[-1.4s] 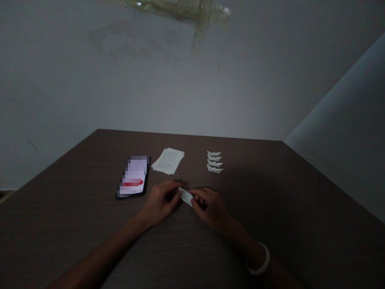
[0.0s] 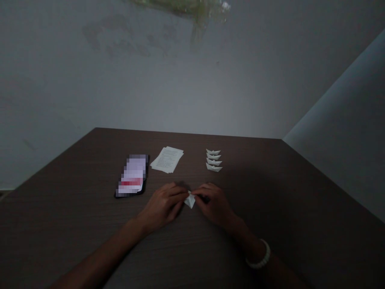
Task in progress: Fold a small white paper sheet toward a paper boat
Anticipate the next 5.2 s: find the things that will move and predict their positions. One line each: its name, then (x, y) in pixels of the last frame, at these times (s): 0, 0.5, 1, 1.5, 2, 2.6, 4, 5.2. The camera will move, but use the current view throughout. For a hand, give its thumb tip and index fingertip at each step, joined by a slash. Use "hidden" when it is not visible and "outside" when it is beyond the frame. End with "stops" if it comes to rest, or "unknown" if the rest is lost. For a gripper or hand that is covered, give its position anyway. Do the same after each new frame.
left hand: (182, 201)/(191, 198) (181, 204)/(191, 200) (182, 204)/(191, 201) (182, 204)/(188, 203) (181, 206)/(188, 202) (183, 202)/(188, 202) (177, 207)/(176, 210) (187, 208)/(189, 202)
right hand: (195, 196)/(190, 195) (198, 198)/(190, 198) (194, 196)/(190, 194) (195, 198)/(189, 193) (202, 201)/(198, 201) (192, 202)/(191, 198) (189, 205)/(188, 193) (194, 204)/(189, 197)

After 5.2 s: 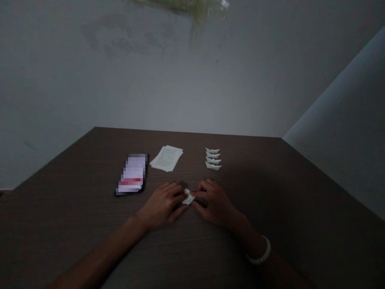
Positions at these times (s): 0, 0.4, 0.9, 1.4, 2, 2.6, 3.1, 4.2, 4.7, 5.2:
left hand: (187, 206)/(189, 200) (184, 203)/(187, 201) (185, 203)/(187, 201) (186, 200)/(188, 204) (182, 200)/(177, 205) (185, 199)/(187, 199) (185, 194)/(187, 196) (184, 197)/(188, 194) (183, 198)/(181, 203) (182, 199)/(180, 202)
right hand: (194, 203)/(189, 195) (194, 200)/(192, 199) (193, 199)/(196, 200) (194, 199)/(196, 200) (194, 199)/(195, 200) (193, 200)/(194, 199) (194, 197)/(194, 198) (193, 196)/(195, 197) (194, 200)/(194, 200) (195, 199)/(194, 201)

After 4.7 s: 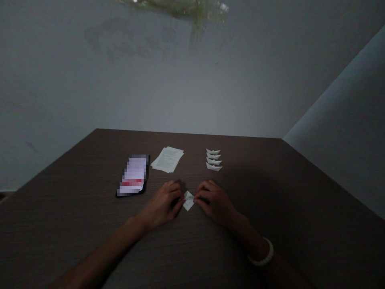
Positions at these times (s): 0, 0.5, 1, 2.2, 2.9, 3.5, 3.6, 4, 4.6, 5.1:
left hand: (184, 199)/(182, 204) (183, 200)/(181, 203) (186, 197)/(181, 201) (185, 202)/(189, 202) (189, 208)/(189, 207) (186, 203)/(187, 203) (186, 202)/(186, 206) (186, 202)/(186, 205) (188, 207)/(194, 208) (189, 204)/(190, 208)

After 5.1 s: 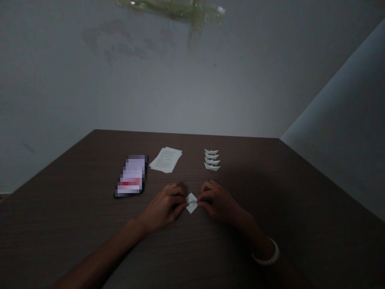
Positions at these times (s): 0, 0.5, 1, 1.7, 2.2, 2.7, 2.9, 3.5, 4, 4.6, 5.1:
left hand: (187, 204)/(188, 208) (187, 200)/(183, 204) (187, 200)/(183, 204) (187, 199)/(181, 204) (186, 199)/(181, 203) (180, 196)/(186, 197) (182, 203)/(193, 203) (179, 208)/(190, 210) (180, 209)/(189, 211) (181, 209)/(193, 205) (180, 208)/(192, 204)
right hand: (199, 204)/(197, 203) (196, 201)/(198, 201) (195, 200)/(199, 201) stops

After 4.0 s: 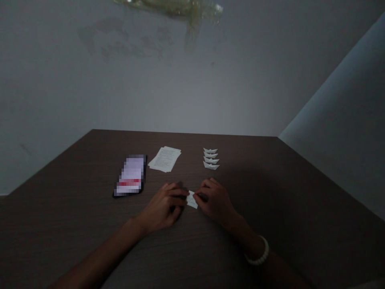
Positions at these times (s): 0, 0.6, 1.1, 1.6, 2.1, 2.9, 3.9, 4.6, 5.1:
small folded white paper: (192, 200) (193, 199) (192, 199) (194, 197) (194, 197) (184, 202) (183, 203) (186, 202) (187, 203)
left hand: (179, 207)/(188, 209) (180, 207)/(192, 203) (179, 206)/(192, 202) (178, 206)/(191, 201) (184, 210)/(196, 201) (183, 199)/(185, 202) (182, 199)/(184, 203) (183, 203)/(187, 204) (184, 205)/(188, 204)
right hand: (196, 194)/(196, 197) (195, 194)/(194, 195) (193, 196)/(195, 195) (191, 202)/(196, 194) (199, 193)/(199, 193) (194, 212)/(189, 215) (201, 218)/(195, 221) (198, 215)/(190, 214) (203, 215)/(198, 218)

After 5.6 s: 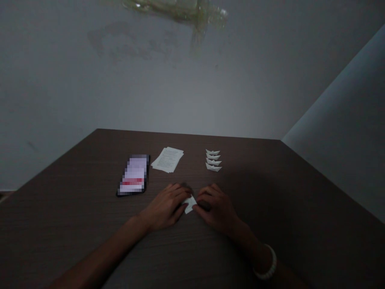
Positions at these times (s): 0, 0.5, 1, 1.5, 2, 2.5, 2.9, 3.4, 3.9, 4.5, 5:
small folded white paper: (190, 204) (190, 203) (191, 198) (192, 196) (192, 197) (191, 199) (191, 200) (190, 203) (189, 203) (191, 204) (192, 205)
left hand: (187, 206)/(195, 199) (187, 203)/(193, 197) (184, 199)/(186, 198) (184, 201)/(188, 202) (186, 202)/(190, 203) (189, 205)/(184, 206) (189, 203)/(195, 190) (187, 200)/(188, 202) (185, 199)/(188, 202) (192, 213)/(193, 209) (192, 212)/(191, 213)
right hand: (196, 206)/(197, 205) (197, 201)/(197, 203) (198, 198)/(196, 193) (199, 199)/(198, 201) (200, 200)/(198, 202) (198, 202)/(199, 204) (196, 204)/(195, 198) (196, 200)/(197, 202) (196, 200)/(194, 202) (198, 201)/(193, 203) (201, 202)/(192, 205)

